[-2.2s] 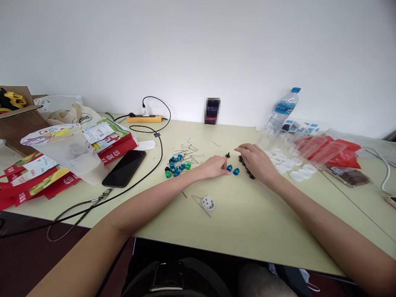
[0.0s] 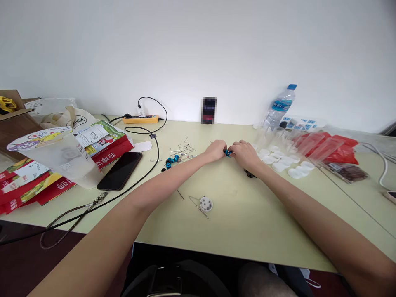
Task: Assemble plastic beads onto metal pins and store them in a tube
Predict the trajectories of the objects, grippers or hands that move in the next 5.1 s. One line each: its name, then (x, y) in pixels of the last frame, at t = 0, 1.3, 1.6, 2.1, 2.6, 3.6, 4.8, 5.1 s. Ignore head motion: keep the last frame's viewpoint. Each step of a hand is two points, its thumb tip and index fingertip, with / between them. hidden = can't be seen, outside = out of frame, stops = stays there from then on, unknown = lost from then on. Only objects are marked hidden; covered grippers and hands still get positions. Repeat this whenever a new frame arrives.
green plastic bead: hidden (217, 159) (227, 163) (230, 161) (233, 158) stops
left hand: (253, 159)/(254, 160) (247, 168)/(246, 165) (248, 168)/(251, 161) (207, 162)/(202, 162) (216, 157)/(220, 157) (208, 154)/(207, 155) (233, 159)/(229, 158) (197, 156)/(195, 157)
right hand: (261, 157)/(259, 158) (260, 163)/(253, 161) (262, 166)/(255, 164) (258, 164)/(257, 165) (267, 157)/(265, 156) (260, 162)/(255, 161) (255, 169)/(253, 170) (268, 164)/(265, 163)

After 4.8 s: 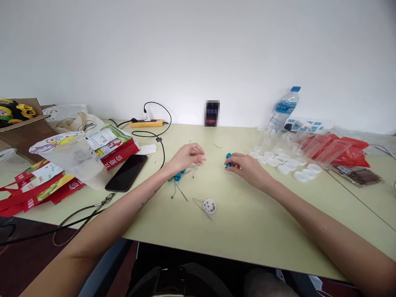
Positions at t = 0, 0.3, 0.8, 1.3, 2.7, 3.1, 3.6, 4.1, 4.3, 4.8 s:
bunch of blue beads: (178, 171) (178, 171) (178, 171) (179, 169) (234, 162) (236, 162) (235, 162) (235, 162) stops
left hand: (236, 162)/(233, 161) (201, 158)/(199, 160) (205, 172)/(206, 170) (207, 170)/(206, 170) (262, 174)/(261, 165) (263, 170)/(261, 164) (257, 166)/(260, 160) (253, 170)/(260, 162) (236, 167)/(245, 163) (211, 180)/(207, 175)
right hand: (258, 172)/(256, 173) (271, 167)/(268, 166) (258, 169)/(254, 168) (215, 177)/(211, 176) (273, 173)/(275, 178) (271, 171)/(272, 173) (272, 172)/(270, 169) (272, 172)/(266, 165) (272, 172)/(265, 160) (265, 170)/(261, 158)

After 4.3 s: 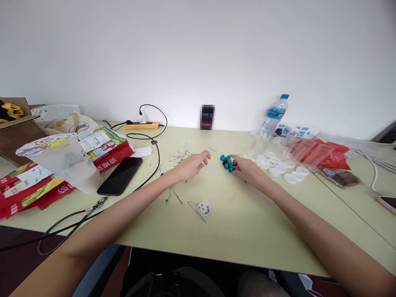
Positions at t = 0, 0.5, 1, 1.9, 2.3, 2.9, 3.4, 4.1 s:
small bunch of blue beads: (171, 178) (171, 178) (176, 177) (224, 178) (229, 178) (232, 168) stops
left hand: (231, 169)/(240, 165) (206, 183)/(202, 177) (208, 185)/(210, 183) (256, 182)/(254, 179) (262, 177)/(255, 173) (256, 173)/(259, 169) (257, 172)/(258, 172) (205, 162)/(205, 165)
right hand: (265, 174)/(259, 162) (259, 172)/(255, 160) (256, 173)/(251, 160) (251, 178)/(251, 179) (258, 178)/(255, 180) (265, 179)/(262, 173) (265, 175)/(263, 173) (272, 171)/(267, 167)

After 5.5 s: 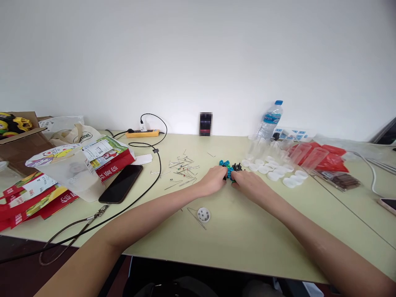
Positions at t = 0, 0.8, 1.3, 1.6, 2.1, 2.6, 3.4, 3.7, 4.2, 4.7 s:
clear tube with white cap: hidden hidden hidden hidden hidden hidden (254, 156) (233, 161) (189, 159) (198, 148)
left hand: (252, 184)/(255, 184) (249, 187)/(247, 171) (202, 172)/(204, 171) (205, 175)/(208, 178) (206, 169)/(208, 173) (205, 170)/(209, 172) (203, 172)/(202, 177) (196, 170)/(200, 168) (198, 169)/(200, 167) (213, 183)/(216, 170)
right hand: (265, 186)/(265, 188) (260, 185)/(261, 181) (237, 194)/(239, 199) (237, 195)/(238, 199) (237, 195)/(239, 199) (262, 168)/(262, 170) (290, 151)/(295, 152) (267, 156)/(268, 157) (223, 150)/(226, 156) (230, 140)/(230, 142)

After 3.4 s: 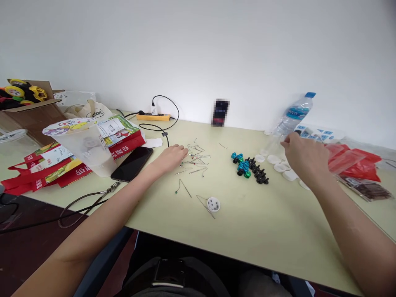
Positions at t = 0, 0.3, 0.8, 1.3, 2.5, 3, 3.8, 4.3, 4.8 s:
clear tube with white cap: (272, 148) (251, 150) (202, 143) (211, 134) hidden hidden (208, 134) stops
metal pin: hidden hidden hidden hidden hidden (187, 148) (222, 168) (219, 178) hidden
left hand: (215, 159)/(213, 164) (208, 156)/(212, 155) (209, 155)/(210, 153) (224, 171)/(228, 159) (218, 163)/(223, 159) (213, 151)/(213, 152) (243, 172)/(245, 175) (231, 161)/(233, 164) (233, 161)/(232, 164)
right hand: (314, 147)/(318, 148) (290, 149)/(290, 150) (241, 137)/(243, 144) (247, 128)/(246, 131) (224, 152)/(224, 147) unknown

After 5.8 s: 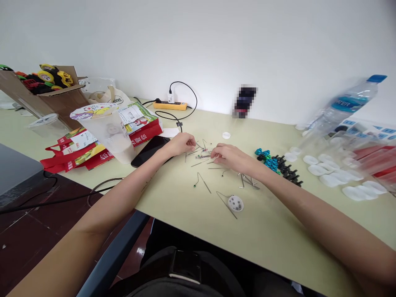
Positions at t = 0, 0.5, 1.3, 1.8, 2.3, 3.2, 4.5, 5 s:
metal pin: (186, 157) (186, 157) (183, 164) (210, 163) (245, 186) (247, 193) hidden hidden
left hand: (224, 154)/(224, 152) (220, 154)/(220, 156) (211, 163)/(213, 162) (235, 163)/(236, 163) (271, 186)/(271, 189) (256, 183)/(266, 172) (268, 188)/(267, 193) (267, 191)/(268, 196)
right hand: (248, 163)/(244, 165) (244, 161)/(235, 158) unknown

